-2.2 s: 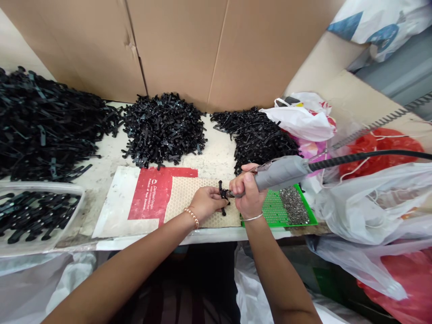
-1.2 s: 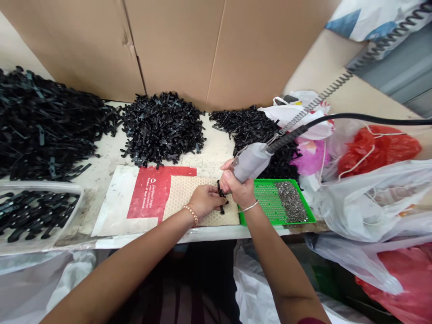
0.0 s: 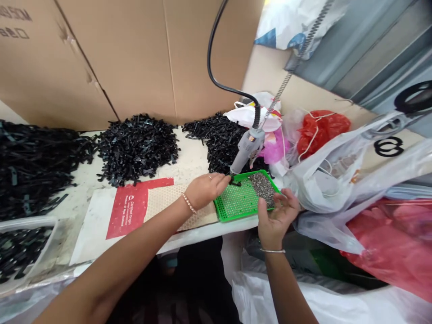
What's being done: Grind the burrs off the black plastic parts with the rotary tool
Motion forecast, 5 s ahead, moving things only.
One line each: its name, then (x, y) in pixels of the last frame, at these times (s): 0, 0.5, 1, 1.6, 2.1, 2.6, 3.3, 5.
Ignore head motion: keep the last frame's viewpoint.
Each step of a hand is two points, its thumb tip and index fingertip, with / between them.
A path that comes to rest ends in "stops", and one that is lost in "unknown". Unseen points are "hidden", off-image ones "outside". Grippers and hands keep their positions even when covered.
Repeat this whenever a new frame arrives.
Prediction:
black plastic hinged assembly: (232, 181) (225, 187) (223, 191) (221, 195) (220, 196) (218, 192) (220, 193) (222, 195)
left hand: (221, 184)/(229, 180) (231, 198)/(228, 189) (222, 202)/(224, 201) (223, 208)/(220, 204) (227, 205)/(224, 199) (222, 201)/(220, 192) (222, 204)/(222, 194) (220, 203)/(224, 201)
right hand: (260, 201)/(284, 192) (234, 195)/(230, 190) (227, 198)/(223, 195) (224, 202)/(223, 201) (224, 201)/(223, 201) (223, 200)/(221, 201) (226, 202)/(221, 199) (226, 201)/(224, 201)

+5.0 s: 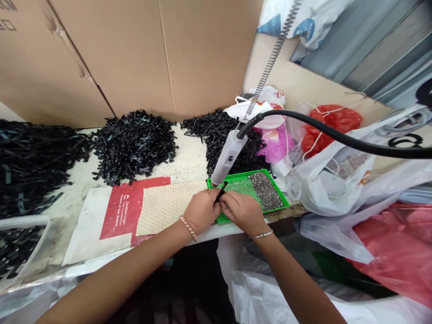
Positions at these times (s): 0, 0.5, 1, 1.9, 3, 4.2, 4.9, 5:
grey corded rotary tool: (228, 157) (228, 157) (228, 157) (228, 157) (241, 175) (235, 177) (242, 165) (249, 172)
black plastic hinged assembly: (219, 195) (219, 197) (186, 197) stops
left hand: (216, 203)/(222, 201) (218, 207)/(221, 200) (190, 203)/(187, 197) (190, 203)/(186, 197) (191, 202)/(190, 197) stops
right hand: (223, 201)/(222, 201) (231, 201)/(229, 203) (222, 202)/(220, 204) (231, 211)/(219, 207) (223, 175)/(223, 173) (216, 179)/(218, 177) (225, 173)/(232, 158) (224, 170)/(230, 162)

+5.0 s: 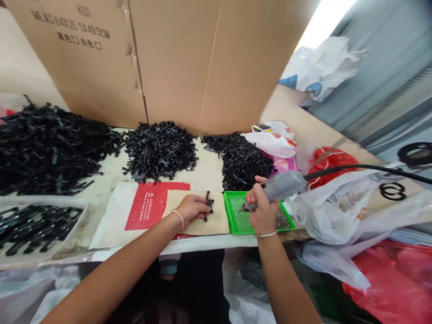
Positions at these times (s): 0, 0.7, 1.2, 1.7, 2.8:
grey corded rotary tool: (275, 190) (250, 191) (248, 190) (247, 191) (234, 183)
right hand: (254, 185)/(256, 179) (237, 186)/(233, 186) (234, 185)/(231, 186) (233, 185)/(230, 186) (216, 184)/(217, 184)

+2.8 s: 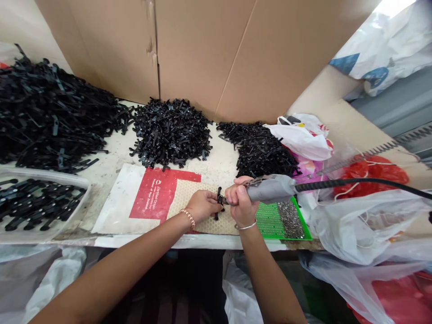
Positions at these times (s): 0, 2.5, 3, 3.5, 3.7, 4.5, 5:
black plastic hinged assembly: (219, 201) outside outside (1, 194) outside outside outside
left hand: (223, 208)/(223, 202) outside outside (6, 200)/(11, 187) outside/(2, 184) outside outside

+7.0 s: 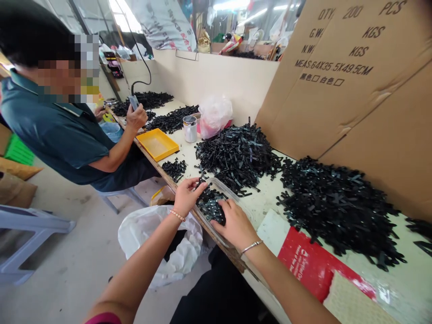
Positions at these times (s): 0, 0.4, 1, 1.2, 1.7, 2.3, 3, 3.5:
black plastic hinged assembly: (200, 183) (201, 182) (201, 183) (206, 184) (229, 209) (220, 189) (221, 195) (215, 196)
left hand: (206, 184)/(201, 180) (208, 184)/(202, 180) (208, 184)/(203, 180) (215, 190)/(211, 180) (232, 215)/(231, 197) (210, 199)/(213, 194) (210, 197)/(212, 194) (207, 194)/(210, 195)
right hand: (215, 219)/(218, 204) (220, 217)/(216, 207) (215, 222)/(210, 217) (221, 210)/(221, 194) (232, 203)/(230, 200) (218, 193)/(218, 188) (219, 190)/(224, 189) (211, 194)/(220, 193)

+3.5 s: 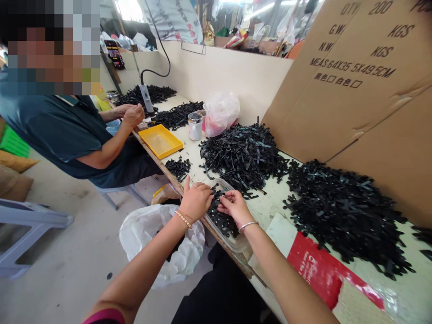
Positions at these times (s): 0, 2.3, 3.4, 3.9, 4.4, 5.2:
short black plastic piece: hidden hidden (422, 294) outside outside outside
left hand: (213, 196)/(216, 197) (262, 201)/(258, 201) outside outside outside outside

